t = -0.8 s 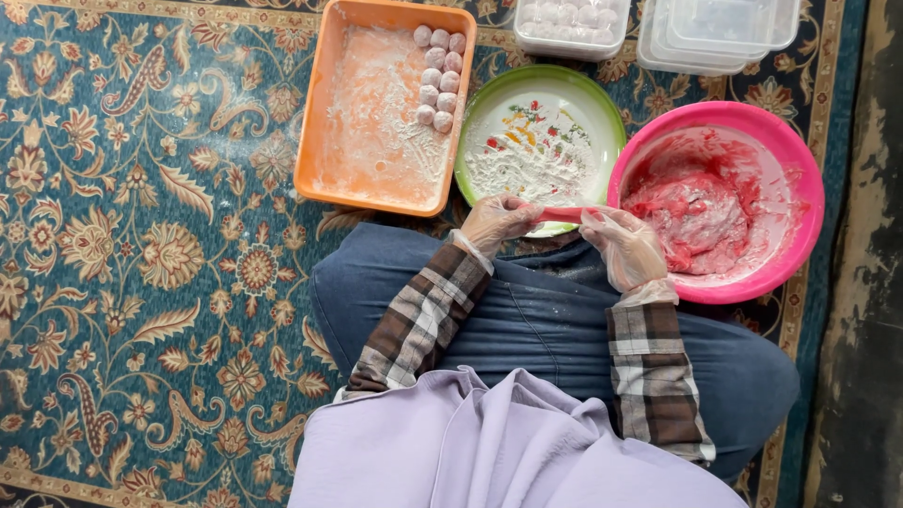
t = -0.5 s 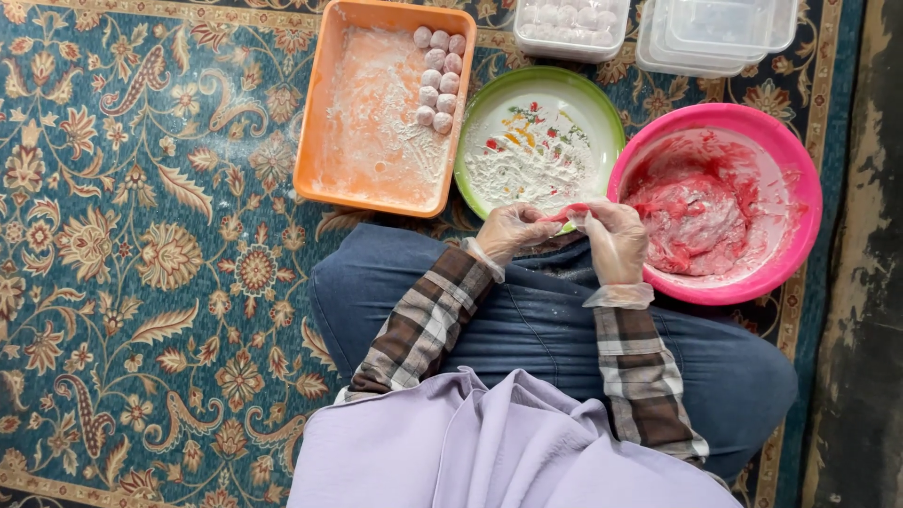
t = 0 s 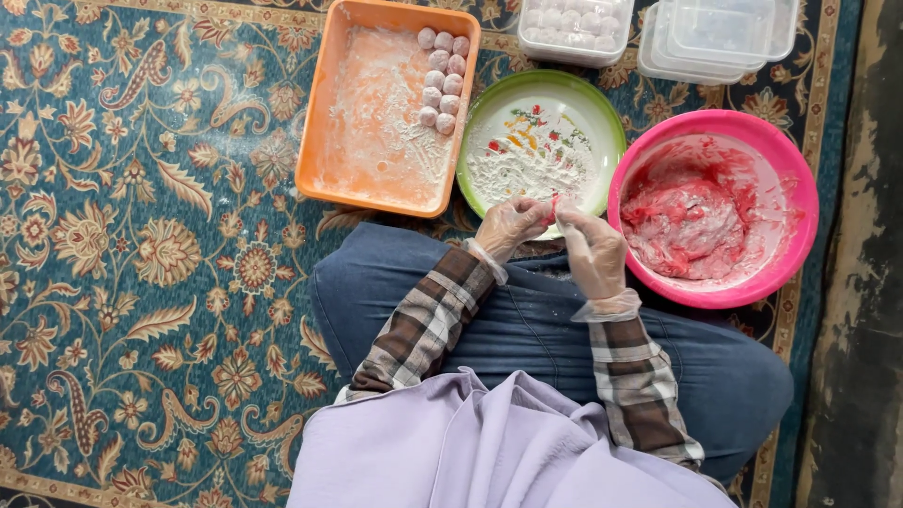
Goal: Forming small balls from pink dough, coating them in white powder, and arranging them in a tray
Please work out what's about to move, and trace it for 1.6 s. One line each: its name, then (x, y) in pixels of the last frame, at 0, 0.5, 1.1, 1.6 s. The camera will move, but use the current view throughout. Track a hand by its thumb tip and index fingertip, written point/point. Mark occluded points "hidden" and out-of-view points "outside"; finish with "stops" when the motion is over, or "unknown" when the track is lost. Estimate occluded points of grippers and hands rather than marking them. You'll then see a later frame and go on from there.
right hand: (567, 221)/(560, 213) (582, 205)/(559, 207) (570, 221)/(559, 212) (566, 217)/(551, 211)

